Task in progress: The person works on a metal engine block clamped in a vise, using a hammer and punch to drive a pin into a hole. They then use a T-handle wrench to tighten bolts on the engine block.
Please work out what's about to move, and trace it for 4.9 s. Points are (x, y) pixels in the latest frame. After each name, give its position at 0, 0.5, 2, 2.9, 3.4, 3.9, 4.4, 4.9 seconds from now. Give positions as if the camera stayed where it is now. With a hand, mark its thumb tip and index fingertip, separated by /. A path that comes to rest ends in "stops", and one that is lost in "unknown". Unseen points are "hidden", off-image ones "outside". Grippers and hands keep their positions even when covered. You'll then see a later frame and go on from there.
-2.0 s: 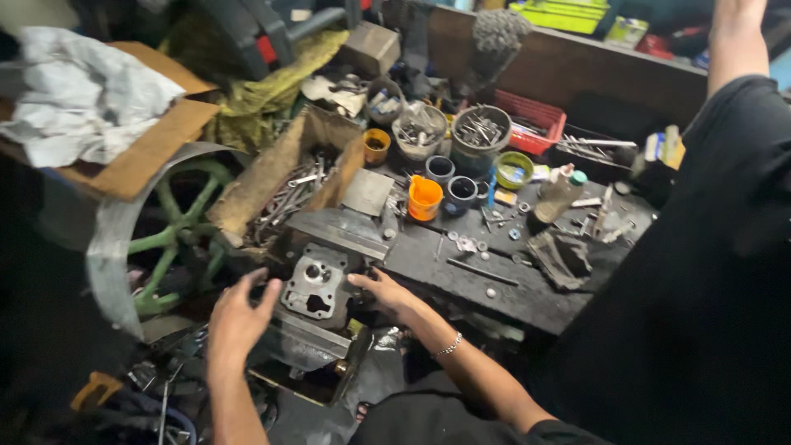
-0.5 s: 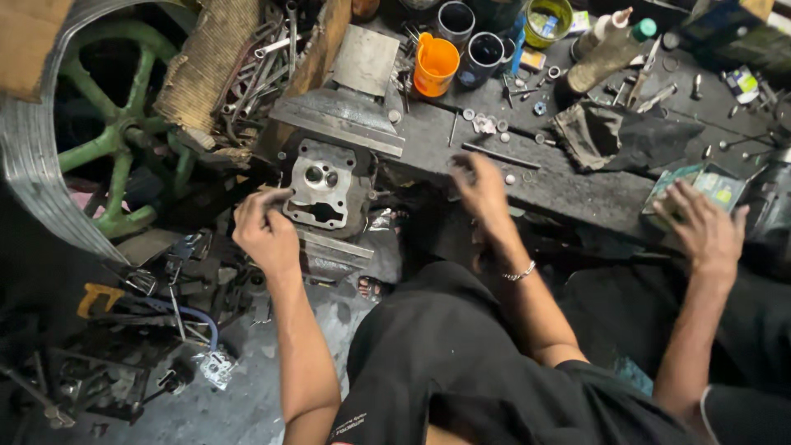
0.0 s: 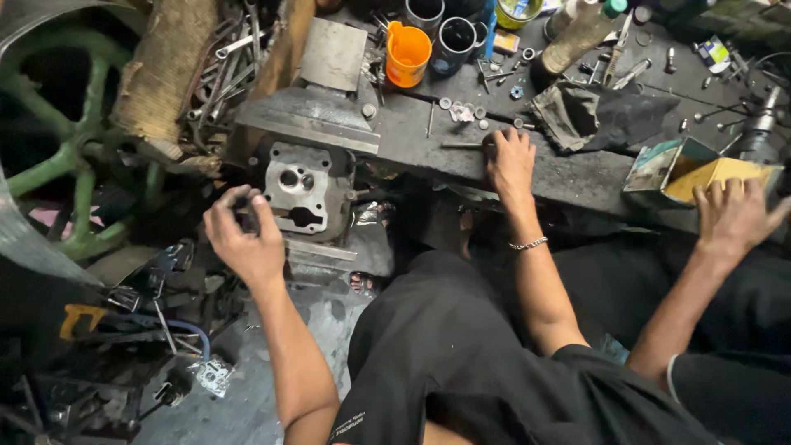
black rubber tube: (480, 146) (491, 111) (497, 116) stops
left hand: (257, 196)/(245, 191) (263, 202)/(256, 199) (257, 215)/(234, 188) (258, 219)/(252, 212) (244, 204)/(231, 201) (243, 234)/(228, 231) (258, 204)/(246, 199) (543, 88)/(521, 44)
right hand: (491, 156)/(492, 138) (508, 122)/(510, 105) (444, 242)/(443, 227) (575, 121)/(580, 109) (647, 22)/(649, 15) outside outside outside

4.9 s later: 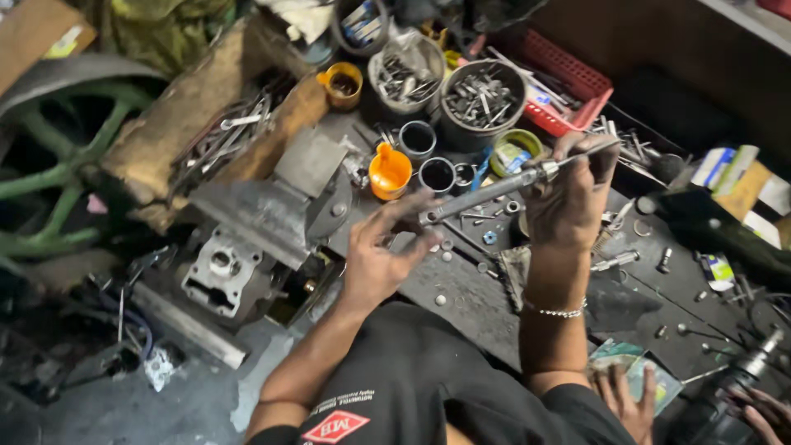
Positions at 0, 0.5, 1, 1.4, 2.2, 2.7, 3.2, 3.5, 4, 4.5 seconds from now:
cylindrical steel tool with thin tip: (504, 188) (361, 216) (361, 283) (335, 260) (344, 252) (349, 256) (348, 252) (342, 265) (363, 285) (247, 378)
thin steel crossbar rod: hidden hidden hidden hidden hidden (624, 127) (688, 117) (704, 152) (590, 232) (330, 346)
left hand: (439, 242)/(424, 199) (348, 204)/(374, 225) (375, 284)/(352, 296) (349, 262)/(338, 265) (355, 256)/(343, 253) (356, 260)/(348, 260) (358, 254)/(350, 251) (352, 266)/(344, 266) (376, 289)/(363, 272) (285, 373)/(273, 359)
right hand: (583, 162)/(586, 149) (493, 315)/(478, 278) (625, 254)/(619, 248) (589, 251)/(593, 255) (629, 158)/(616, 135) (599, 136)/(603, 126) (720, 119)/(739, 121) (769, 190)/(765, 188) (594, 277)/(576, 233) (342, 372)/(323, 347)

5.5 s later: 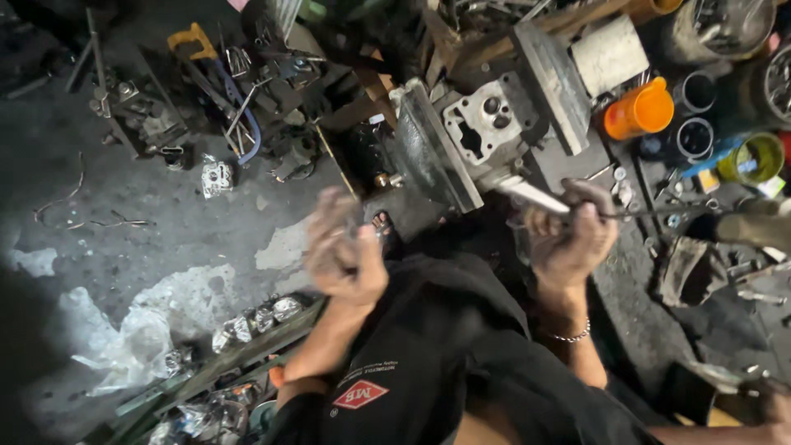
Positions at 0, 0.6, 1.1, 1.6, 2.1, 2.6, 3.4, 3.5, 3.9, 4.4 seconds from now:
cylindrical steel tool with thin tip: (531, 195) (531, 177) (532, 160) (506, 165) (496, 173) (499, 183) (614, 261) (616, 271) hidden hidden
thin steel crossbar rod: (618, 215) (571, 168) (542, 139) (537, 167) (532, 193) (554, 234) (582, 283) (579, 284) (573, 306) (570, 296)
left hand: (365, 224)/(346, 218) (449, 225)/(430, 209) (417, 245)/(402, 232) (402, 217)/(394, 205) (435, 167)/(427, 153) (427, 168)/(418, 155) (424, 146)/(409, 122) (422, 143)/(405, 116) (420, 135)/(396, 114) (445, 150)/(445, 132)
right hand: (575, 204)/(556, 186) (542, 191)/(540, 167) (534, 165)/(548, 160) (538, 185)/(521, 174) (523, 190)/(508, 182) (520, 187)/(509, 195) (586, 274)/(593, 261) (593, 275)/(597, 267) (596, 298)/(592, 298) (588, 290)/(590, 285)

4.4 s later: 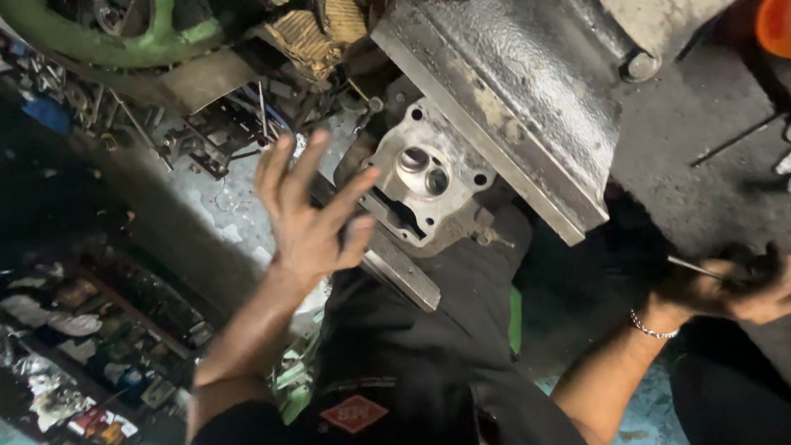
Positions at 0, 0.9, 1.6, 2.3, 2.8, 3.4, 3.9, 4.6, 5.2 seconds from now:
cylindrical steel tool with thin tip: hidden (770, 194) (771, 202) (787, 216) (707, 224) outside (780, 186) stops
thin steel crossbar rod: (722, 276) (697, 252) (705, 259) (713, 264) (660, 268) (722, 242) (721, 213) stops
left hand: (372, 201)/(367, 163) (408, 206)/(393, 137) (351, 227)/(325, 229) (372, 193)/(372, 196) (379, 217)/(375, 224) (395, 214)/(393, 222) (369, 186)/(363, 196) (391, 246)/(374, 235) (370, 241)/(344, 221)
right hand: (766, 263)/(773, 250) (712, 239)/(733, 220) (707, 227)/(728, 221) (705, 226)/(735, 224) (688, 251)/(711, 235) (735, 235)/outside (731, 256)/(781, 249) (572, 263)/(602, 249) (578, 293)/(594, 269)

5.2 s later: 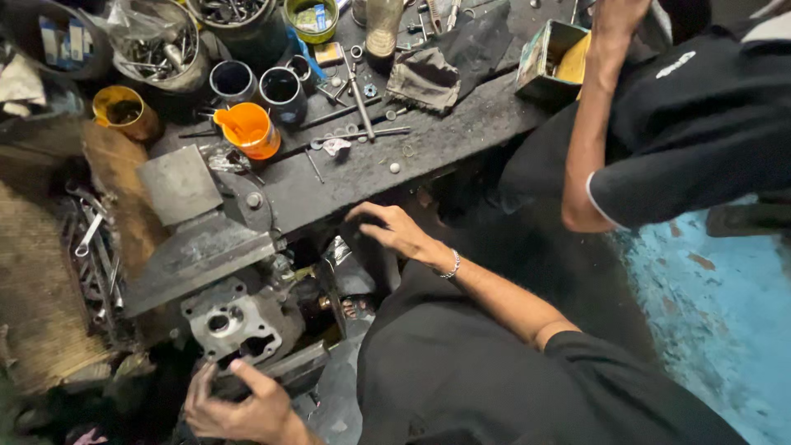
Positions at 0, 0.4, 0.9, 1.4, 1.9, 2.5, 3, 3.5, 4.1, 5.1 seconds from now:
dirty grey and black rag: (442, 69) (442, 69) (442, 69) (477, 49) (483, 99) (368, 181) (379, 180) (375, 183) (374, 176) (364, 178)
left hand: (234, 360)/(217, 372) (248, 282)/(225, 296) (433, 100)/(412, 73) (493, 44)/(483, 1) (470, 49)/(474, 20) (372, 104)/(356, 102) (381, 127)/(372, 139) (379, 133)/(371, 145) (378, 133)/(371, 145) (378, 126)/(371, 139)
right hand: (368, 229)/(352, 217) (404, 125)/(395, 110) (512, 45)/(509, 33) (537, 20)/(535, 7) (538, 16)/(536, 9) outside outside outside outside outside

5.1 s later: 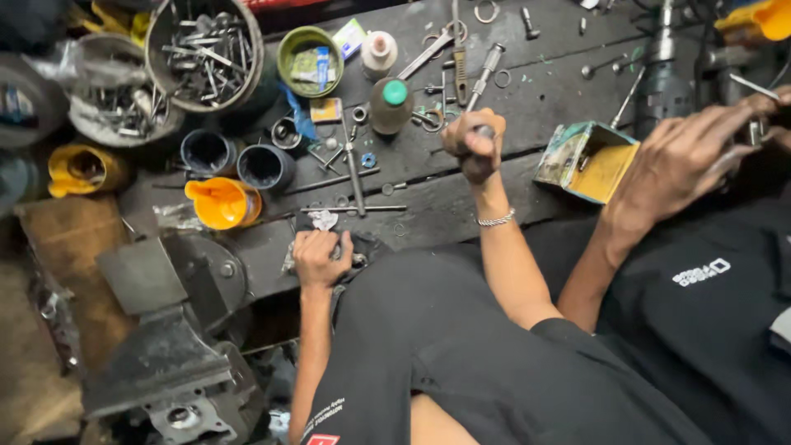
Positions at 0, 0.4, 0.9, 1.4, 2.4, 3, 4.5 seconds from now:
green-handled hand tool: (480, 136) (456, 149) (373, 216) (312, 229) (325, 234) stops
left hand: (346, 232)/(335, 248) (353, 230)/(341, 219) (374, 231)/(367, 212) (315, 240)/(325, 235) (337, 236)/(330, 234) (340, 236)/(331, 232) (344, 234)/(336, 233)
right hand: (478, 137)/(475, 148) (442, 156)/(446, 170) (409, 195)/(409, 178) (434, 175)/(435, 162) outside (380, 107)/(366, 64) outside

